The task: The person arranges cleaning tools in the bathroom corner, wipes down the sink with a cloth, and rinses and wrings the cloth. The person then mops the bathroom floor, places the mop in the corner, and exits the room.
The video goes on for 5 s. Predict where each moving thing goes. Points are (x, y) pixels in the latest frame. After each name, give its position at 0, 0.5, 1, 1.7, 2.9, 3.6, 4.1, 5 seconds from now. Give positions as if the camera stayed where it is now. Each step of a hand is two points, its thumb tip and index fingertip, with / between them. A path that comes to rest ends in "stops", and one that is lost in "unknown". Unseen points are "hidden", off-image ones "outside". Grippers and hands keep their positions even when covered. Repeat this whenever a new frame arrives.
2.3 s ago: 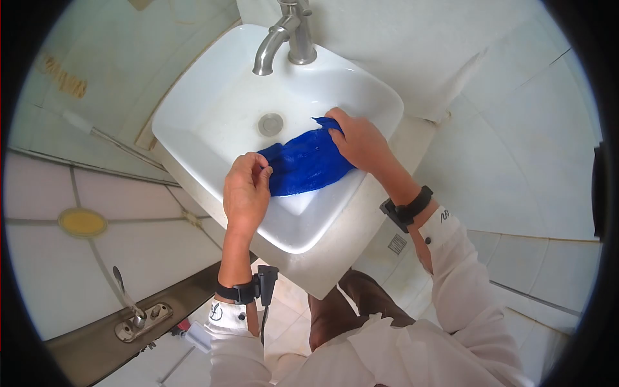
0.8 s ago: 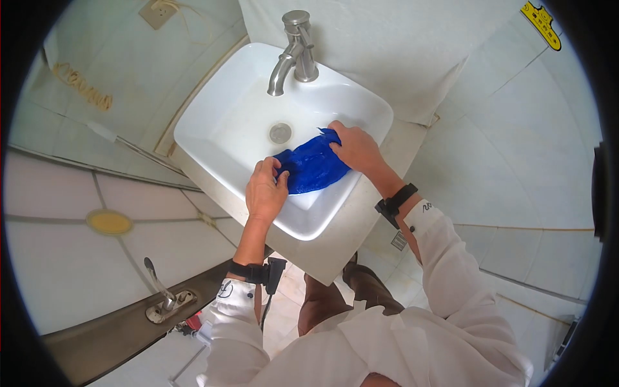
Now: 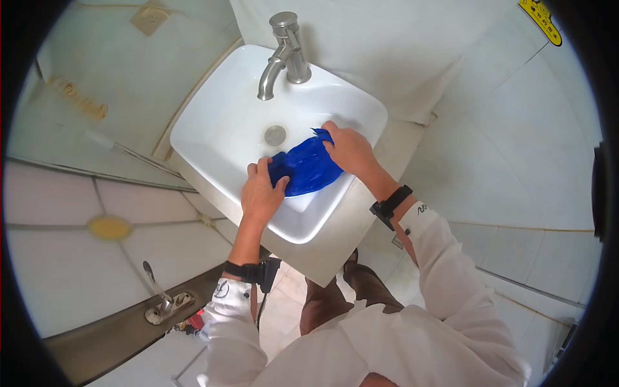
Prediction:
blue cloth: (306, 166) (298, 150) (265, 144) (243, 144) (271, 169) (282, 176) (283, 173) (262, 163)
left hand: (285, 179)/(269, 163) (258, 160)/(255, 144) (254, 157)/(240, 129) (241, 135)/(253, 132) (255, 136)/(262, 140) (262, 152)/(278, 149) (271, 141)/(278, 151) (251, 129)/(249, 113)
right hand: (327, 142)/(329, 131) (318, 124)/(321, 110) (296, 146)/(296, 118) (216, 151)/(232, 143) (273, 173)/(270, 167) (300, 135)/(295, 137) (271, 164)/(267, 171) (254, 181)/(264, 174)

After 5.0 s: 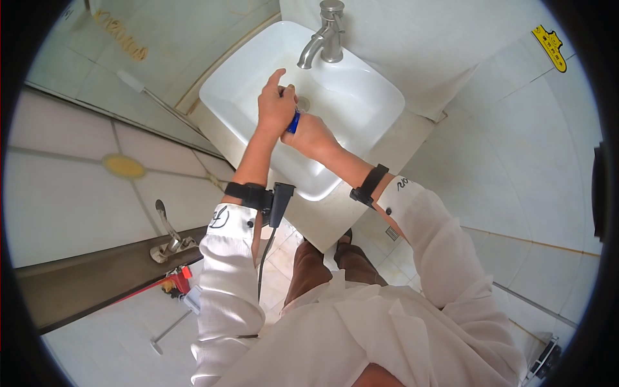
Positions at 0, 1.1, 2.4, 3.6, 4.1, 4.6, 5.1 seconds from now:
blue cloth: (293, 121) (257, 133) (244, 148) (312, 204) (334, 267) (347, 227) (313, 223)
left hand: (289, 90)/(289, 77) (228, 116)/(232, 119) (210, 149)/(220, 150) (301, 231)/(271, 199) (303, 273)/(307, 250) (252, 217)/(249, 204) (268, 214)/(274, 201)
right hand: (284, 135)/(292, 132) (303, 117)/(298, 102) (276, 107)/(279, 106) (336, 217)/(330, 201) (329, 271)/(320, 255) (353, 231)/(350, 221) (338, 213)/(332, 202)

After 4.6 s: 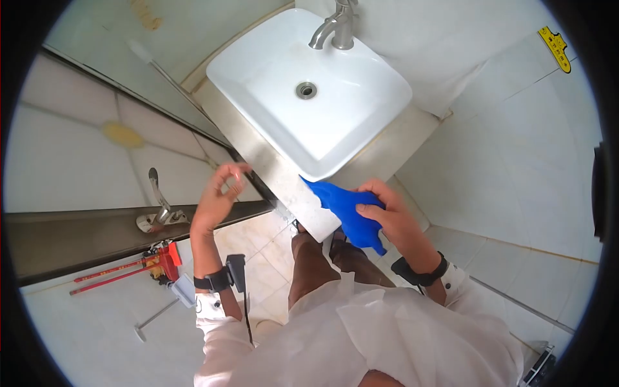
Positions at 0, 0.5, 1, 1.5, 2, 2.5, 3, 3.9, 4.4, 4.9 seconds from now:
blue cloth: (349, 212) (313, 205) (302, 164) (280, 149) (263, 148) (277, 173) stops
mop with metal pole and round green-gray head: (196, 104) (196, 104) (196, 104) (196, 104) (196, 104) hidden hidden (256, 242) (264, 255) (275, 277)
left hand: (249, 194)/(247, 179) (266, 191)/(274, 177) (265, 109)/(267, 93) (289, 142)/(288, 138) (254, 225)/(248, 208) (173, 303)/(170, 296) (172, 295)/(171, 288) (256, 327)/(246, 320) (246, 337)/(243, 328) (248, 355)/(237, 338)
right hand: (357, 212)/(354, 201) (344, 188)/(337, 176) (338, 177)/(343, 157) (317, 184)/(313, 166) (263, 181)/(256, 155) (228, 90)/(231, 77) (264, 96)/(270, 88) (235, 286)/(234, 277) (241, 300)/(244, 293) (257, 305)/(252, 304)

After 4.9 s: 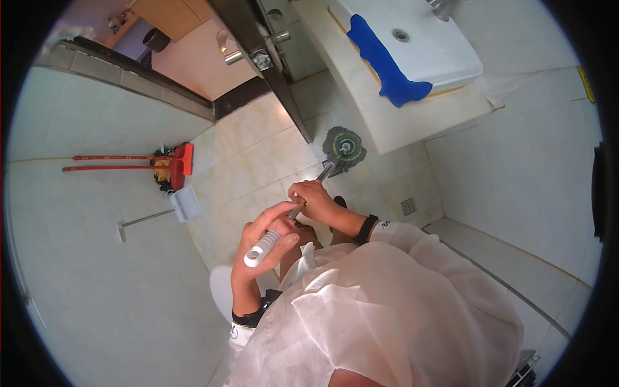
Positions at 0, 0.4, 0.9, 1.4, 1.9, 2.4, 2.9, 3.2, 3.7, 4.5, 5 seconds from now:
mop with metal pole and round green-gray head: (314, 187) (243, 224) (182, 257) (248, 242) (340, 202) (255, 222) (114, 225) (87, 213) (54, 187) (84, 180) (66, 157)
left hand: (295, 236)/(291, 207) (221, 269)/(218, 258) (163, 296)/(165, 287) (238, 274)/(231, 261) (327, 238)/(330, 223) (234, 230)/(235, 220) (96, 229)/(98, 225) (76, 217)/(81, 221) (52, 199)/(54, 202) (57, 178)/(53, 179) (101, 138)/(105, 135)
right hand: (296, 202)/(294, 197) (249, 232)/(243, 230) (207, 268)/(202, 264) (257, 249)/(248, 246) (334, 196)/(331, 192) (272, 213)/(268, 206) (156, 220)/(151, 214) (126, 212)/(120, 203) (147, 141)/(149, 137) (148, 132)/(151, 127) (115, 31)/(118, 26)

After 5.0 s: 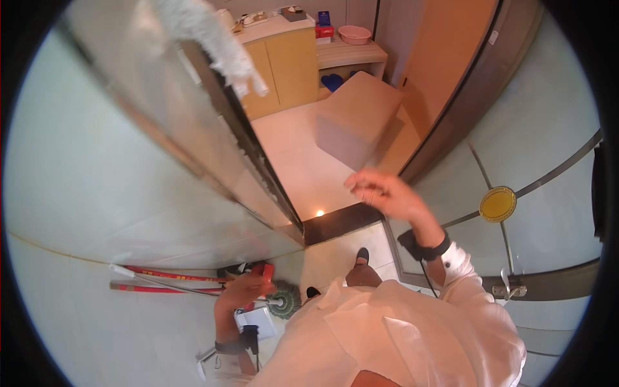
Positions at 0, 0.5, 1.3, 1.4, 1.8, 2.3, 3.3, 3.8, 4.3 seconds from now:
left hand: (268, 288)/(271, 284) outside outside outside outside outside outside outside (162, 29)/(162, 29)
right hand: (359, 194)/(352, 184) (496, 29)/(470, 1) outside outside outside outside outside (212, 38)/(208, 34) (184, 23)/(180, 23)

